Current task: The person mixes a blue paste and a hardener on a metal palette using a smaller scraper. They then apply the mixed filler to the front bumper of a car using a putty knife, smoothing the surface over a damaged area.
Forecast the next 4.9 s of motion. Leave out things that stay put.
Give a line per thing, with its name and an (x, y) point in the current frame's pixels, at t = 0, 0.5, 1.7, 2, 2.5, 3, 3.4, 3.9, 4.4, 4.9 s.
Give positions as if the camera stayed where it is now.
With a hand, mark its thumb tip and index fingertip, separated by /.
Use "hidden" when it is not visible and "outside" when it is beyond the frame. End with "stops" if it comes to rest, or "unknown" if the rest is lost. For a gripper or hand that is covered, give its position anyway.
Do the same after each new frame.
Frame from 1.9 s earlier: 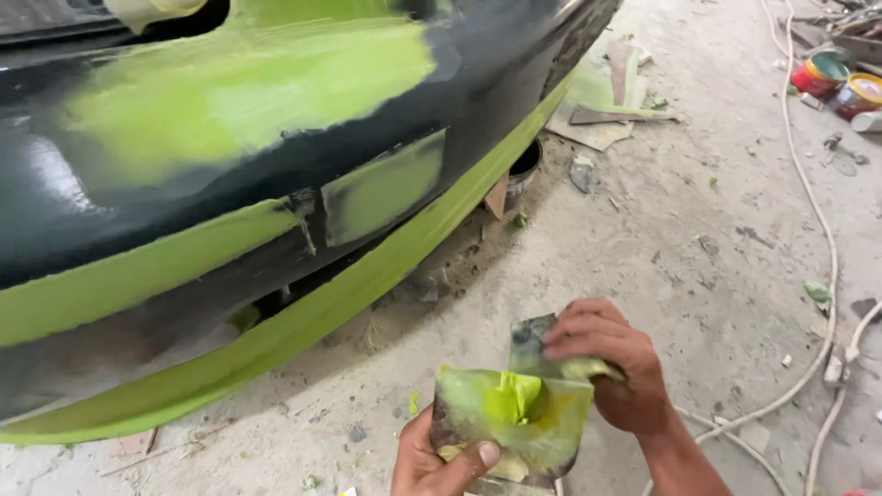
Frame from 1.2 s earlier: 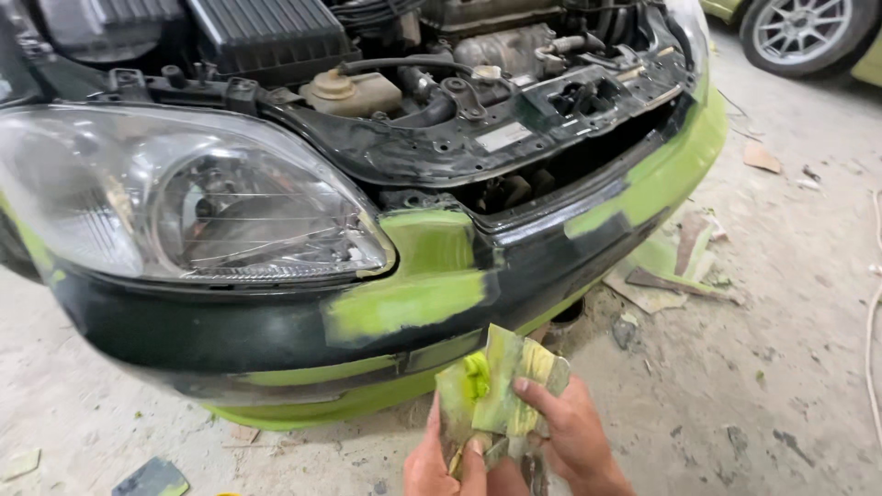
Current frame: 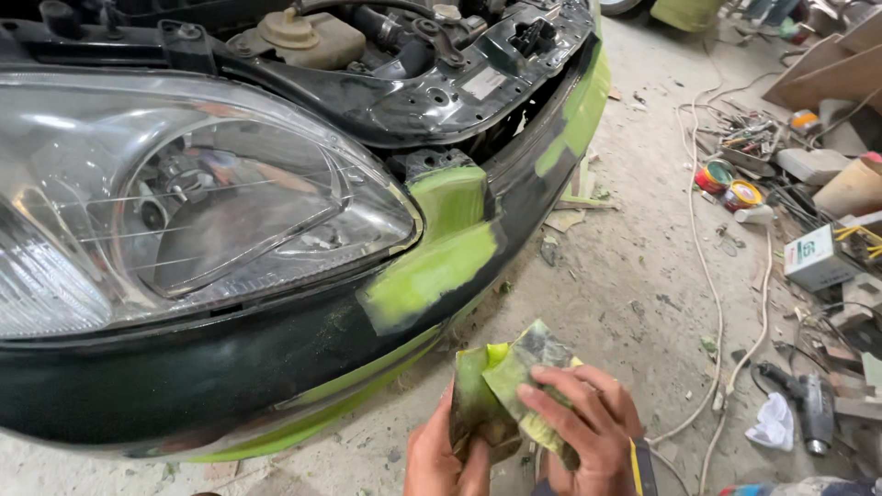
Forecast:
large metal palette with green filler: (481, 400) (288, 328) (298, 327) (298, 327) (297, 326) (301, 322) (307, 323) (304, 328) (299, 323) (297, 322)
small metal putty scraper: (537, 386) (586, 323) (468, 266) (466, 264) (474, 268) (472, 262) (454, 270) (451, 287) (479, 252) (488, 270)
left hand: (470, 441)/(475, 373) (306, 364)/(268, 329) (310, 357)/(282, 324) stops
right hand: (551, 417)/(531, 392) (636, 339)/(585, 295) (442, 299)/(438, 264) (440, 303)/(434, 267) (456, 300)/(445, 270) (451, 299)/(443, 267) (432, 310)/(423, 278) (428, 326)/(418, 295) (464, 286)/(458, 254) (473, 301)/(464, 272)

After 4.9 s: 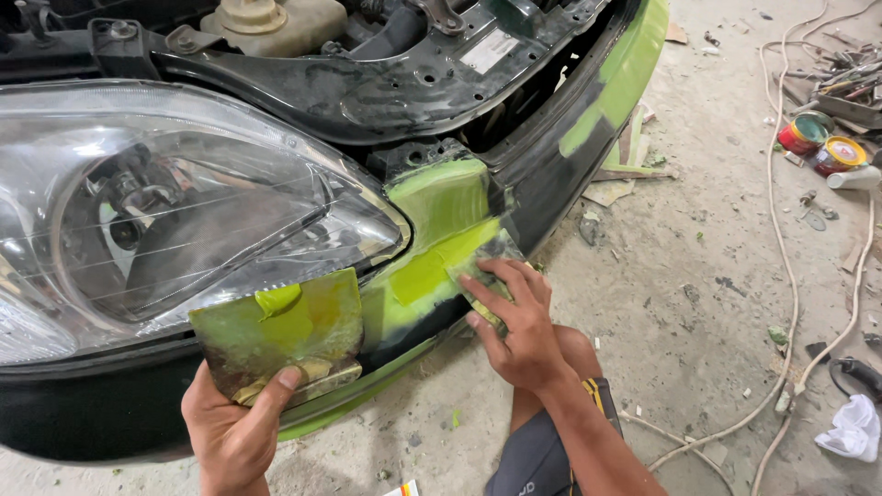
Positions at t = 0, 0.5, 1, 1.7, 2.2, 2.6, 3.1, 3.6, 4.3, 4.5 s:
large metal palette with green filler: (280, 338) (281, 341) (278, 340) (283, 340) (288, 335) (284, 340) (283, 335) (370, 354) (285, 320) (288, 323)
small metal putty scraper: (491, 278) (491, 302) (501, 255) (477, 288) (436, 288) (449, 311) (489, 301) (450, 348) (473, 282) (463, 285)
left hand: (291, 373)/(267, 335) (291, 372)/(267, 334) (291, 369)/(265, 335) (291, 373)/(265, 335) (293, 371)/(270, 332) (293, 374)/(269, 336) (292, 367)/(266, 331) (369, 396)/(363, 365) (291, 353)/(266, 315) (293, 352)/(268, 313)
right hand: (473, 314)/(463, 280) (473, 333)/(462, 299) (484, 285)/(476, 254) (455, 325)/(446, 292) (403, 338)/(393, 304) (417, 358)/(406, 324) (466, 340)/(455, 309) (445, 403)/(419, 365) (447, 318)/(437, 287) (437, 326)/(427, 294)

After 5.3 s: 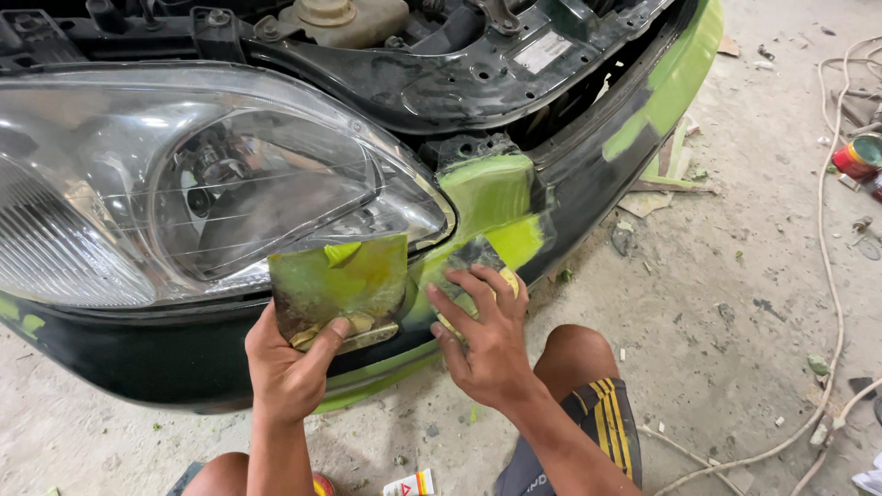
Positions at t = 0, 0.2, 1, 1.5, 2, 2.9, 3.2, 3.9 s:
small metal putty scraper: (470, 281) (476, 292) (500, 308) (536, 263) (538, 257) (503, 314) (538, 279) (556, 255)
right hand: (436, 324)/(427, 292) (450, 338)/(439, 306) (476, 351)/(464, 318) (512, 297)/(505, 266) (515, 286)/(507, 256) (476, 350)/(469, 319) (515, 318)/(508, 287) (537, 282)/(525, 255)

